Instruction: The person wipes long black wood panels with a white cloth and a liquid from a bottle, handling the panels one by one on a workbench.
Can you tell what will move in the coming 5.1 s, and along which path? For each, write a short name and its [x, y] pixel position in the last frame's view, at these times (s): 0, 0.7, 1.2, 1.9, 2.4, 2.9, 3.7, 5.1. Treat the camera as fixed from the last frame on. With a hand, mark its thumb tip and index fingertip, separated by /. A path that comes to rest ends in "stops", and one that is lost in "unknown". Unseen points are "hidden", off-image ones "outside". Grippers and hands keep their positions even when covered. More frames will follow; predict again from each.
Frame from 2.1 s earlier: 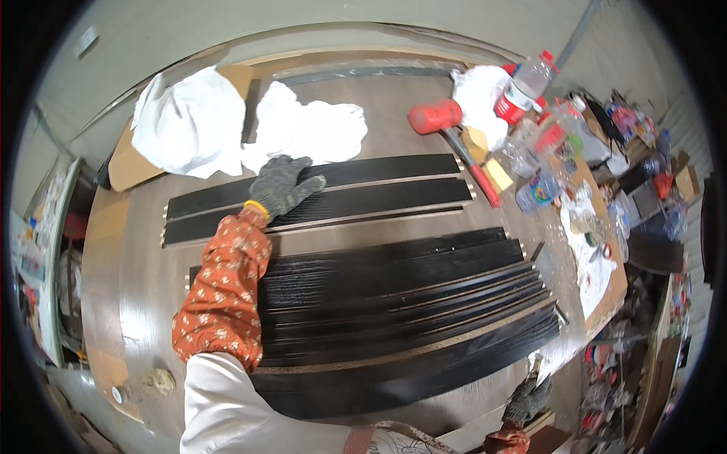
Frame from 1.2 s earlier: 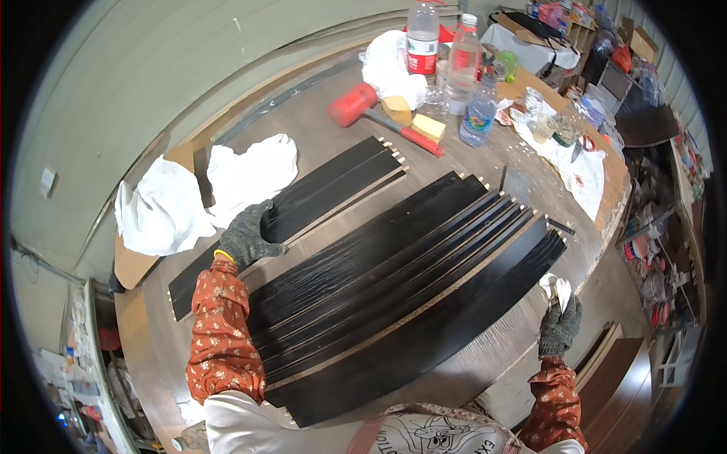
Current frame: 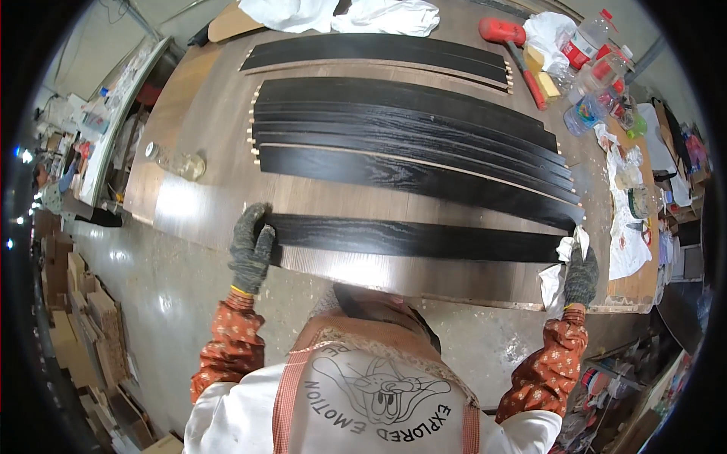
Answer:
long black wood panel with dowels: [418, 239] [421, 236] [421, 239] [446, 238] [442, 237] [429, 235] [430, 236] [433, 226]
white wiping cloth: [565, 267] [317, 260] [290, 245] [353, 255] [320, 235] [207, 208] [207, 222] [207, 222]
small thin black scraper blade: [589, 249] [589, 249] [589, 249] [581, 240] [576, 285] [575, 269] [470, 242] [466, 243]
left hand: [269, 227]/[263, 208] [264, 244]/[265, 217] [243, 234]/[242, 203] [361, 251]/[356, 222] [326, 228]/[316, 198] [214, 199]/[198, 173] [271, 250]/[266, 221] [280, 216]/[274, 193]
right hand: [578, 245]/[589, 245] [296, 257]/[297, 237] [300, 257]/[301, 229] [587, 248]/[590, 238] [571, 305]/[580, 290] [575, 283]/[577, 275] [449, 254]/[453, 235] [485, 263]/[473, 240]

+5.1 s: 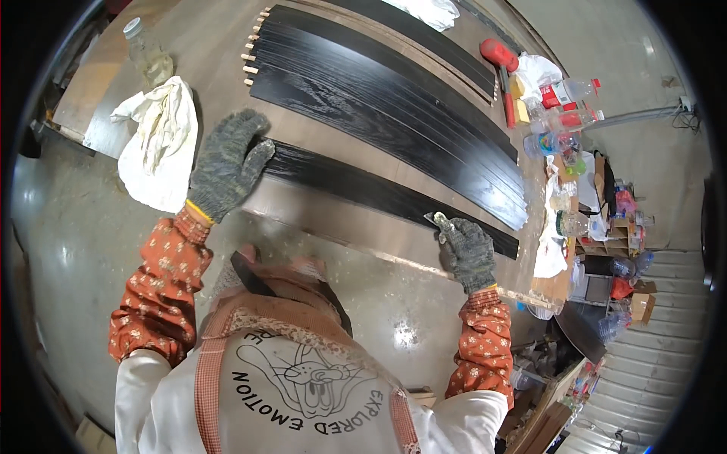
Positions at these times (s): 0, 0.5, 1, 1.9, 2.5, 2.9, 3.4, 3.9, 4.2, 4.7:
long black wood panel with dowels: [392, 197] [384, 196] [381, 196] [404, 195] [371, 195] [384, 203] [368, 194] [410, 200] [411, 193] [287, 164]
white wiping cloth: [159, 142] [159, 142] [159, 142] [159, 142] [175, 143] [249, 153] [197, 160] [235, 218] [250, 222] [265, 224]
small thin black scraper blade: [431, 218] [404, 216] [416, 221] [316, 179] [454, 175] [449, 176] [449, 174] [326, 148] [234, 139] [234, 140]
left hand: [258, 150]/[260, 121] [256, 141]/[258, 122] [258, 143]/[257, 123] [257, 139]/[261, 122] [191, 122]/[181, 97] [273, 152]/[278, 141] [211, 138]/[203, 130] [297, 214]/[299, 182] [313, 218]/[307, 208] [315, 223]/[311, 217]
right hand: [447, 239]/[440, 216] [431, 231]/[426, 219] [431, 225]/[430, 221] [339, 193]/[347, 188] [453, 193]/[462, 175] [448, 193]/[452, 178] [448, 190]/[453, 173] [304, 164]/[297, 143] [267, 161]/[267, 145] [266, 163]/[263, 142]

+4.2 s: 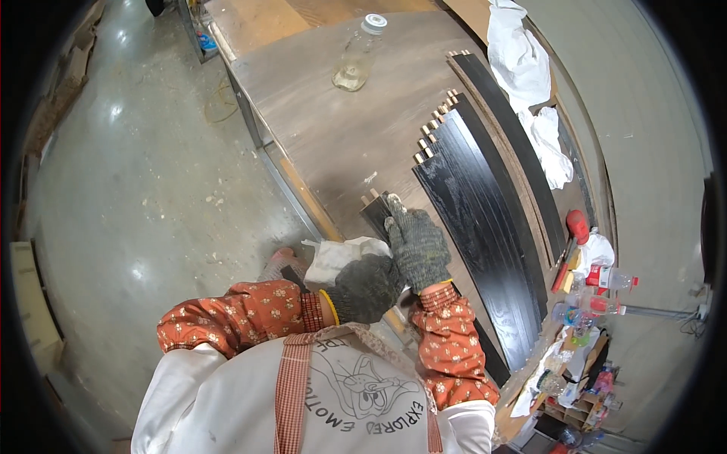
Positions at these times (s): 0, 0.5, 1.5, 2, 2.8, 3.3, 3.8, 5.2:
long black wood panel with dowels: [463, 309] [381, 222] [453, 299] [451, 310] [439, 304] [464, 324] [442, 305] [435, 310]
white wiping cloth: [343, 259] [344, 263] [337, 251] [387, 222] [365, 192] [453, 327] [472, 351] [511, 388]
small thin black scraper blade: [387, 199] [386, 198] [412, 208] hidden hidden [514, 395] [514, 395] hidden
left hand: [394, 289]/[392, 278] [385, 289]/[383, 282] [375, 280]/[390, 262] [408, 245]/[430, 228] [385, 226]/[403, 201] [454, 321]/[479, 315] [408, 239]/[421, 225] [379, 256]/[410, 220]
right hand: [390, 226]/[394, 211] [388, 227]/[392, 206] [399, 237]/[406, 226] [480, 355]/[479, 355] [487, 361]/[489, 363] [481, 345]/[507, 341] [482, 329]/[491, 325] [535, 385]/[546, 385]

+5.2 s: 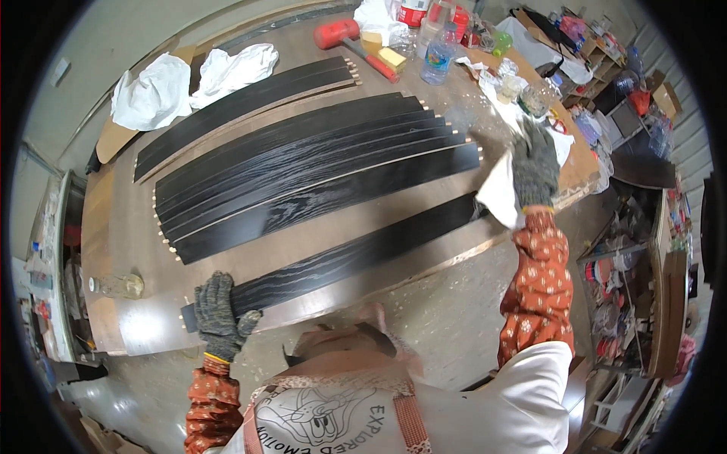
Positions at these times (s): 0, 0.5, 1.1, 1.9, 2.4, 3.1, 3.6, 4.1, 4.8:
long black wood panel with dowels: [346, 260] [350, 256] [353, 252] [313, 268] [308, 276] [310, 275] [309, 278] [314, 276] [334, 266]
white wiping cloth: [507, 176] [460, 122] stops
small thin black scraper blade: hidden hidden [490, 223] [332, 267] [356, 273] [320, 285] [329, 285] [263, 275] hidden
right hand: [517, 138]/[526, 120] [507, 169]/[510, 162] [508, 249]/[496, 227] [365, 292]/[340, 264] [379, 282]/[357, 264] [349, 292]/[340, 280] [350, 293]/[344, 283] [280, 298]/[285, 282] [405, 244]/[409, 219]

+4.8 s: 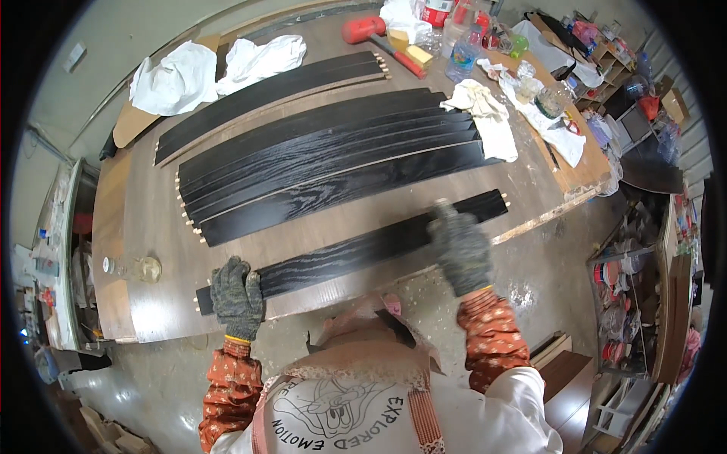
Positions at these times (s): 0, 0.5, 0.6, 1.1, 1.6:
long black wood panel with dowels: [361, 251] [321, 242] [309, 239] [283, 238] [265, 260]
white wiping cloth: [485, 117] [485, 117] [446, 89] [203, 187] [156, 267]
left hand: [252, 275]/[244, 265] [240, 273]/[223, 259] [239, 274]/[219, 264] [263, 213]/[243, 195] [217, 228]/[225, 203]
right hand: [433, 229]/[437, 205] [453, 96]/[466, 82] [423, 93]/[434, 76] [290, 197]/[273, 179] [225, 205]/[230, 181]

